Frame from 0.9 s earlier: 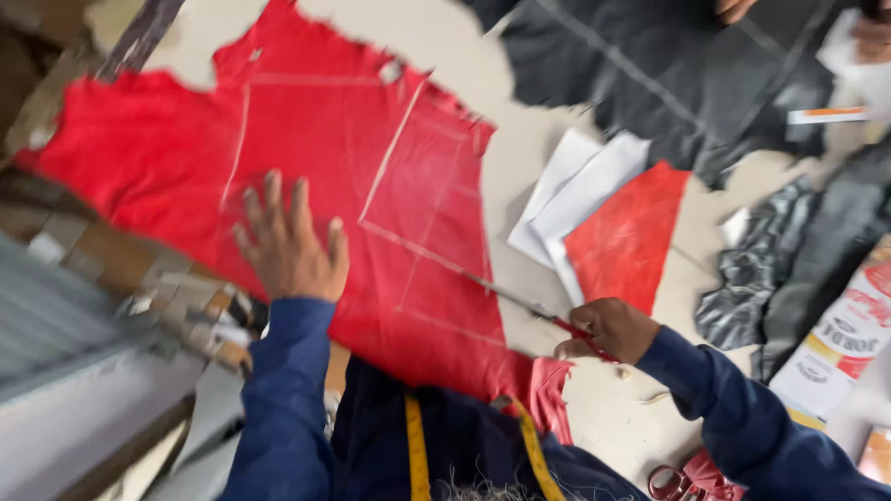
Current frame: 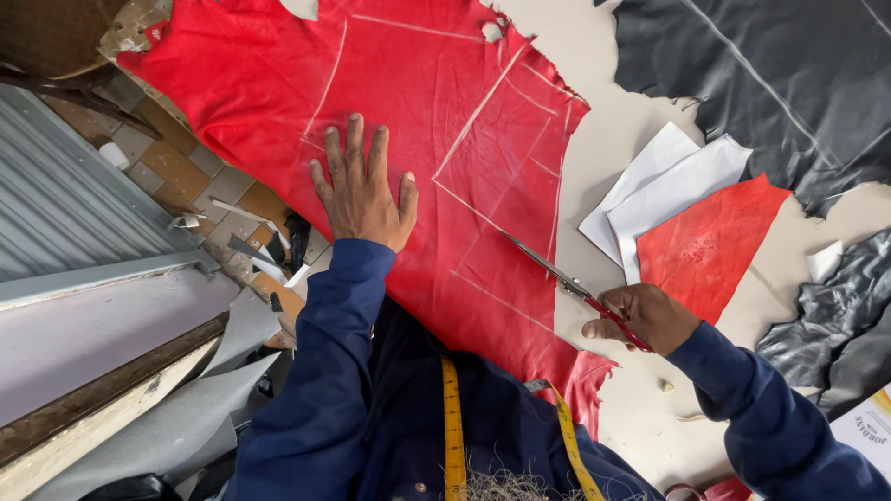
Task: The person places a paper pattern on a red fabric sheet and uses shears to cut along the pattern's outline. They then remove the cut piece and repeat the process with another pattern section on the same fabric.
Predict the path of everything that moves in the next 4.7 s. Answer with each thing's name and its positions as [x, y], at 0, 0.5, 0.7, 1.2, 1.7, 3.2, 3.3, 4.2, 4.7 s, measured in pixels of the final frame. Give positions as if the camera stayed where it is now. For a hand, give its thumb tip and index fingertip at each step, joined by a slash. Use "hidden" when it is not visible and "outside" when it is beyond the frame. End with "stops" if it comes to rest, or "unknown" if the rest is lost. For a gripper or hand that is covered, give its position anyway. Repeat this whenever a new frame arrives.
large red leather sheet with chalk lines: [411, 160] [410, 161] [411, 163] [413, 165] [416, 168] [376, 151] [387, 153] [368, 166] [374, 160]
red-handled shears: [571, 285] [549, 271] [536, 261] [516, 244] [503, 242] [375, 224] [382, 220] [359, 239] [369, 237]
left hand: [409, 179]/[380, 130] [406, 180]/[376, 132] [402, 177]/[377, 132] [398, 175]/[377, 130] [398, 181]/[379, 135] [362, 99]/[383, 68] [367, 93]/[388, 63] [337, 28]/outside [325, 1]/outside
right hand: [587, 335]/[623, 334] [556, 314]/[601, 316] [546, 305]/[588, 308] [523, 285]/[569, 287] [507, 287]/[565, 277] [344, 238]/[336, 275] [335, 237]/[331, 278] [323, 247]/[316, 277] [330, 246]/[324, 275]

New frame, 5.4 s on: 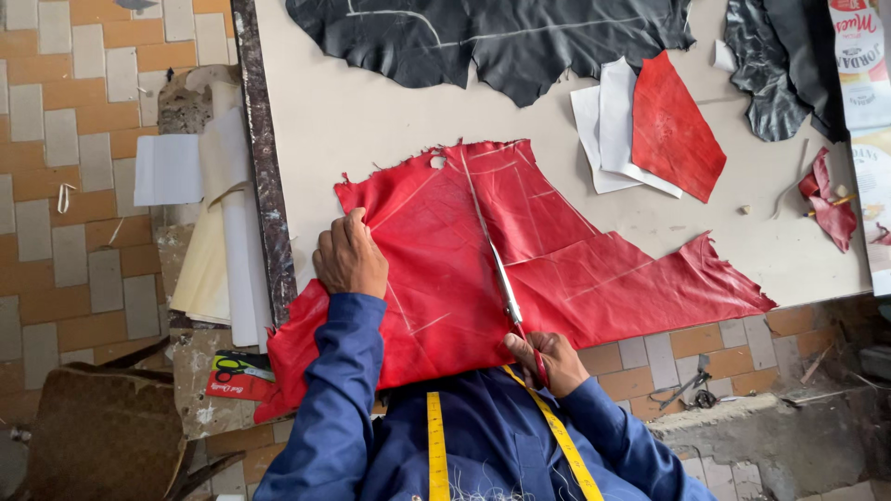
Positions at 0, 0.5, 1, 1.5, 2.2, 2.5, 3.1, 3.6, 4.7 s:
red-handled shears: [514, 309] [506, 287] [498, 257] [491, 244] [524, 235] [625, 195] [637, 245] [645, 269] [640, 272]
left hand: [364, 230]/[358, 211] [365, 226]/[360, 207] [366, 225]/[360, 205] [370, 230]/[365, 211] [371, 241]/[366, 220] [413, 245]/[397, 222] [420, 135]/[378, 132] [527, 236]/[530, 226] [577, 240]/[583, 233]
right hand: [509, 338]/[519, 364] [498, 313]/[516, 343] [491, 281]/[508, 310] [484, 263]/[499, 296] [529, 244]/[530, 277] [607, 242]/[614, 264] [639, 283]/[661, 298] [654, 296]/[680, 307] [659, 290]/[663, 315]

